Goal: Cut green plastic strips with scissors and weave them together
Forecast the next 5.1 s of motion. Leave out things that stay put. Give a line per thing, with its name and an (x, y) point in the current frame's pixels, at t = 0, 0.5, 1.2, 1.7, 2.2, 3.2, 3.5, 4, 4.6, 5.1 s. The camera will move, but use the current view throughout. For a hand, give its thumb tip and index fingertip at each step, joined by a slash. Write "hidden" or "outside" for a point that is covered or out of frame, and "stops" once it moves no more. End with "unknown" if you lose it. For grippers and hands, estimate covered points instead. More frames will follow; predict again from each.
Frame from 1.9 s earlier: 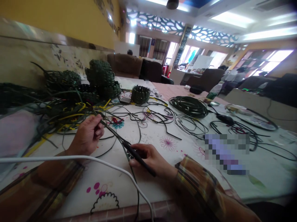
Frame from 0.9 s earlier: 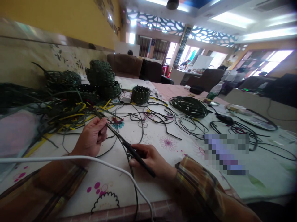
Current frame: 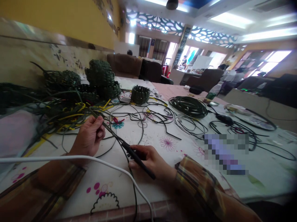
right hand: (127, 167)/(128, 159) (127, 169)/(128, 158) (128, 167)/(129, 160) (128, 166)/(131, 161) (127, 168)/(127, 158) (127, 168)/(126, 156) (128, 168)/(134, 164) (128, 165)/(127, 155) (129, 165)/(127, 154) (127, 167)/(131, 162)

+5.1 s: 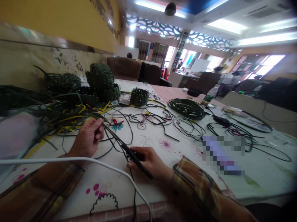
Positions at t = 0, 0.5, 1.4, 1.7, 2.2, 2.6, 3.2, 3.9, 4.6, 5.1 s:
black-handled scissors: (129, 152) (129, 152) (130, 151) (129, 151) (130, 152) (129, 152) (129, 151) (133, 147) (130, 150) (129, 151)
split green plastic strip: (105, 128) (107, 128) (104, 125) (105, 127) (104, 126) (108, 128) (103, 122) (104, 120) (102, 123) (100, 124)
left hand: (107, 120)/(98, 126) (108, 121)/(100, 127) (104, 118)/(100, 123) (106, 120)/(98, 126) (106, 119)/(99, 124) (110, 122)/(102, 128) (99, 116)/(100, 119) (103, 115)/(106, 119) (103, 119)/(99, 121) (100, 118)/(96, 121)
right hand: (126, 167)/(130, 163) (126, 166)/(127, 160) (127, 166)/(133, 164) (126, 167)/(126, 157) (126, 167)/(131, 162) (126, 167)/(128, 160) (126, 165)/(131, 156) (130, 161)/(132, 152) (128, 166)/(128, 157) (127, 168)/(128, 157)

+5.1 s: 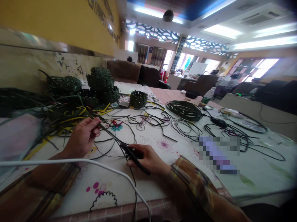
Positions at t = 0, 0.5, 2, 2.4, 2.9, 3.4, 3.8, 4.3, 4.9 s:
split green plastic strip: (101, 124) (99, 122) (101, 124) (103, 125) (103, 125) (102, 125) (104, 126) (106, 126) (108, 126)
left hand: (101, 118)/(97, 121) (99, 118)/(97, 121) (100, 119)/(98, 122) (105, 121)/(102, 126) (104, 121)/(99, 126) (103, 121)/(98, 125) (108, 123)/(101, 128) (107, 124)/(103, 130) (109, 125)/(105, 133)
right hand: (126, 166)/(127, 156) (126, 165)/(132, 161) (125, 166)/(134, 163) (125, 166)/(128, 157) (124, 167)/(126, 154) (124, 167)/(128, 159) stops

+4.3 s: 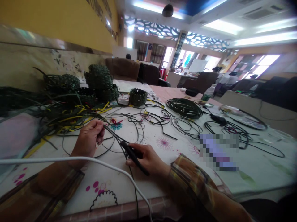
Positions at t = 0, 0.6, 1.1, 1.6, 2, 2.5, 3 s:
split green plastic strip: (104, 125) (107, 125) (108, 124) (110, 126) (111, 127) (112, 129) (114, 131)
left hand: (106, 123)/(102, 129) (108, 124)/(104, 132) (109, 125)/(105, 134) (116, 130)/(112, 136) (118, 132)/(114, 137) (122, 137)/(118, 141) (124, 140)/(119, 144)
right hand: (125, 165)/(128, 157) (125, 164)/(129, 158) (125, 163)/(129, 158) (126, 160)/(133, 159) (126, 161)/(129, 157) (126, 161)/(126, 153) (126, 160)/(128, 157)

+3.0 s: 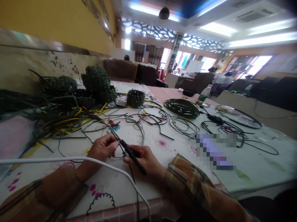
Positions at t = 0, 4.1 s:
black-handled scissors: (128, 150) (148, 133)
split green plastic strip: (111, 133) (111, 139)
left hand: (121, 142)/(116, 146) (100, 124)/(100, 124)
right hand: (123, 161)/(125, 159) (211, 91)/(206, 92)

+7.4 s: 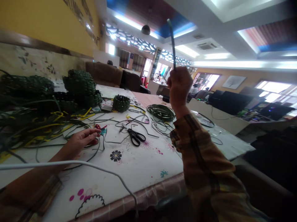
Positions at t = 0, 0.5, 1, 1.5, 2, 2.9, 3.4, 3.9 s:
split green plastic strip: (99, 143) (99, 143) (99, 143) (99, 143) (99, 143) (61, 129) (69, 129) hidden
wide green plastic strip: (174, 65) (164, 81) (142, 111) (114, 146) (108, 148) (140, 165) (120, 187) (103, 173)
left hand: (100, 134)/(100, 132) (99, 134)/(100, 132) (98, 130)/(99, 128) (115, 143)/(114, 153) (104, 134)/(103, 142) (59, 131)/(45, 136) (70, 125)/(67, 129) unknown
right hand: (172, 71)/(171, 76) (161, 81)/(157, 84) (145, 109)/(144, 118) (134, 123)/(130, 144) (122, 133)/(111, 144) (150, 114)/(144, 123) (140, 116)/(136, 127) (141, 115)/(136, 127)

